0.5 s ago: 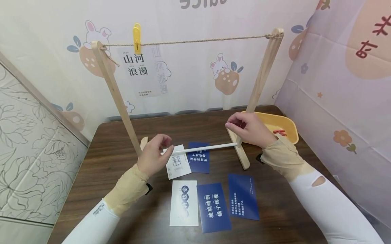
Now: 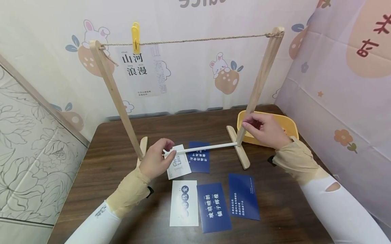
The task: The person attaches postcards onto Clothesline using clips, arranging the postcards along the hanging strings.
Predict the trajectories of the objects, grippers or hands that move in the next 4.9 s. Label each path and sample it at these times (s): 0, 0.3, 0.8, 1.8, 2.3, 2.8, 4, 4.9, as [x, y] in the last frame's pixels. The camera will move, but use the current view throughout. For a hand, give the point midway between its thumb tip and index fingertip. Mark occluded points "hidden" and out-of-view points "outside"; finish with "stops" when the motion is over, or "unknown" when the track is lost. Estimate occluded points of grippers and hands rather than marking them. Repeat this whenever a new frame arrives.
gray clothespin: hidden hidden [275, 137] [275, 137] hidden hidden [266, 124] [257, 130]
left hand: [180, 149] [180, 151] [181, 153] [192, 161] [198, 163] [202, 163] [210, 161] [210, 158]
right hand: [249, 126] [262, 121] [268, 117] [277, 130] [278, 136] unknown

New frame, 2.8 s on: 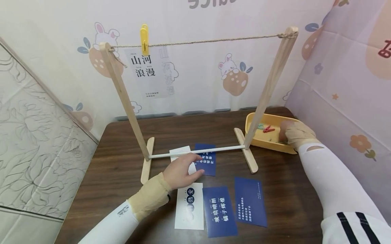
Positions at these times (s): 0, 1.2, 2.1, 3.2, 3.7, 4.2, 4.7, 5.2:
gray clothespin: hidden [276, 127] [266, 134] [227, 151] [219, 154] [217, 155] [214, 158] [213, 158]
left hand: [209, 166] [217, 164] [217, 161] [221, 159] [222, 160] [219, 161] [214, 163] [213, 164]

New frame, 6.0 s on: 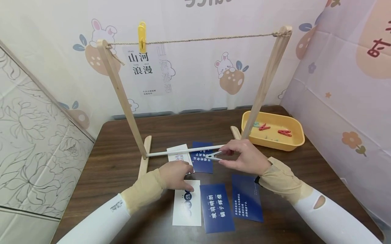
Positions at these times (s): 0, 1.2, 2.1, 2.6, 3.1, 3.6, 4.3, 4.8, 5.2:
white postcard with blue circles: [187, 203] [186, 203] [186, 203] [184, 193] [185, 182] [187, 164] [187, 139] [189, 126] [189, 115]
gray clothespin: [213, 156] [215, 155] [214, 154] [215, 149] [217, 144] [217, 137] [218, 122] [220, 107] [217, 91]
left hand: [198, 183] [192, 192] [191, 192] [190, 183] [190, 172] [191, 158] [188, 132] [191, 116] [190, 102]
right hand: [226, 159] [228, 159] [227, 156] [228, 151] [229, 144] [229, 138] [230, 125] [232, 105] [228, 89]

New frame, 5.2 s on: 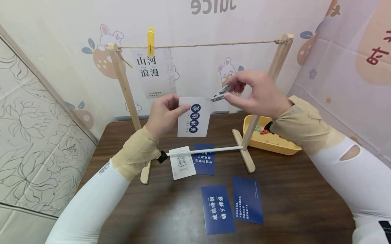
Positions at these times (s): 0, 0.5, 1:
white postcard with blue circles: [194, 117] [193, 98] [193, 83]
gray clothespin: [221, 94] [218, 71] [208, 51]
left hand: [195, 105] [191, 86] [187, 69]
right hand: [232, 92] [230, 70] [221, 51]

